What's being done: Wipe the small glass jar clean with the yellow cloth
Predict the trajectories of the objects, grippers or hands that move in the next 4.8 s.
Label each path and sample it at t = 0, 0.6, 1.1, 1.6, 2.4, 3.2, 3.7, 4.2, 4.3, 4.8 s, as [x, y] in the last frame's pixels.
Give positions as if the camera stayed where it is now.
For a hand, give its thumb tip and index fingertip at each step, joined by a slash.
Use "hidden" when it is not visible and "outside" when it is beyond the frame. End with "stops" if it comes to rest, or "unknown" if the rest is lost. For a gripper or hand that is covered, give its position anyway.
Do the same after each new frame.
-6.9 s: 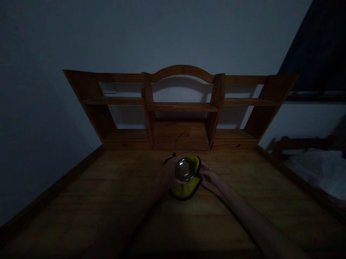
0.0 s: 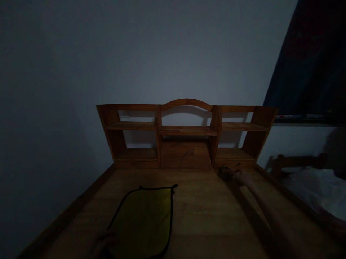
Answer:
small glass jar: [225, 173] [218, 170] [156, 176] [150, 178] [148, 177] [148, 177] [148, 177] [149, 175] stops
yellow cloth with black trim: hidden [126, 226] [126, 226] [126, 226] [126, 226] [131, 223] [206, 215] [207, 216] [207, 217] [207, 213]
right hand: [230, 170]/[234, 175] [218, 170]/[221, 176] [160, 174]/[160, 177] [151, 176]/[154, 175] [157, 182]/[158, 175] [205, 207]/[200, 209] [222, 206]/[219, 200] [225, 203]/[222, 195] [225, 201]/[220, 195] [227, 200]/[222, 195]

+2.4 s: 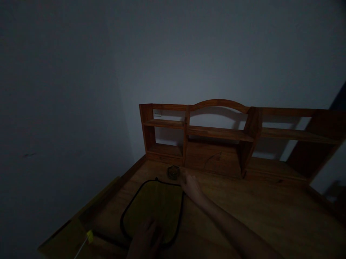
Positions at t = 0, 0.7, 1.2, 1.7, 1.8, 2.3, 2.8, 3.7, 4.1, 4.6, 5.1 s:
small glass jar: [174, 173] [174, 173] [174, 173] [174, 171] [175, 171] [177, 172] [211, 187] [211, 200] [212, 198] [214, 196] [214, 195]
yellow cloth with black trim: [154, 211] [159, 209] [235, 227] [236, 229] [237, 231] [237, 226] [228, 203] [212, 212] [212, 213] [214, 212] [212, 216]
left hand: [158, 233]/[159, 224] [175, 211]/[176, 202] [213, 199]/[214, 188] [178, 178]/[174, 166] [177, 177]/[173, 167] [180, 178]/[176, 166] [211, 195]/[211, 176] [210, 209]/[216, 188] [212, 208]/[217, 186] [212, 204]/[216, 184] [214, 205]/[214, 183]
right hand: [183, 179]/[184, 172] [234, 219]/[228, 219] [256, 224]/[251, 216] [261, 222]/[255, 212] [261, 220]/[253, 211] [264, 220]/[256, 211] [232, 178]/[227, 174] [217, 196]/[213, 189] [217, 198]/[213, 188] [219, 196]/[217, 186] [223, 195]/[218, 191]

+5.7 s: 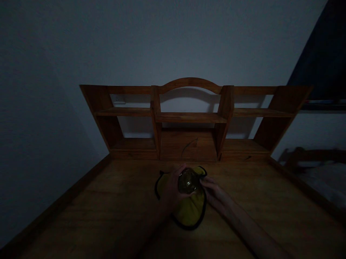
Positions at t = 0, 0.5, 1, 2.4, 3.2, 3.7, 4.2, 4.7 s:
small glass jar: [188, 181] [188, 182] [184, 179] [191, 192] [190, 186] [191, 191] [192, 193] [192, 196]
yellow cloth with black trim: [186, 203] [186, 201] [187, 205] [194, 213] [191, 212] [195, 214] stops
left hand: [192, 191]/[184, 168] [191, 191]/[186, 170] [191, 190]/[182, 167] [197, 207]/[192, 176] [195, 200]/[191, 173] [197, 204]/[191, 175] [197, 209]/[191, 176] [198, 213]/[193, 178]
right hand: [199, 182]/[196, 176] [198, 183]/[195, 175] [198, 180]/[194, 179] [197, 184]/[194, 188] [197, 190]/[192, 180] [198, 184]/[195, 186] [195, 188]/[194, 178] [199, 187]/[195, 185]

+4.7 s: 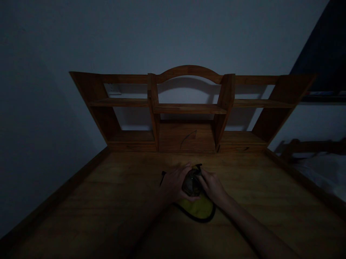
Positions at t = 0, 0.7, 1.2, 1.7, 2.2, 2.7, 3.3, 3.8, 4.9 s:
small glass jar: [191, 184] [191, 180] [192, 183] [193, 180] [192, 182] [191, 181] [190, 178] [190, 178] [187, 174]
left hand: [197, 200]/[192, 168] [197, 195]/[190, 165] [198, 199]/[192, 167] [199, 195]/[192, 166] [198, 198]/[191, 166] [198, 197]/[190, 165] [198, 193]/[189, 164] [198, 193]/[189, 164] [194, 189]/[184, 162]
right hand: [198, 176]/[194, 174] [194, 180]/[191, 167] [197, 175]/[193, 173] [194, 178]/[192, 165] [198, 175]/[193, 172] [200, 173]/[194, 172] [198, 175]/[197, 176] [199, 176]/[196, 172] [197, 166]/[190, 169]

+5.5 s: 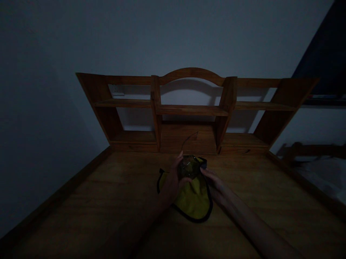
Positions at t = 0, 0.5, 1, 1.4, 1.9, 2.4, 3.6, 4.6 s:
small glass jar: [188, 168] [187, 170] [183, 168] [187, 173] [189, 178] [190, 182] [191, 181] [191, 178]
left hand: [191, 178]/[182, 158] [193, 180]/[182, 158] [189, 177]/[178, 158] [192, 183]/[184, 162] [196, 190]/[189, 166] [196, 194]/[192, 167] [198, 192]/[191, 168] [196, 190]/[188, 168]
right hand: [200, 170]/[194, 167] [196, 175]/[191, 173] [195, 173]/[193, 176] [197, 173]/[194, 172] [197, 176]/[196, 176] [196, 176]/[195, 176] unknown

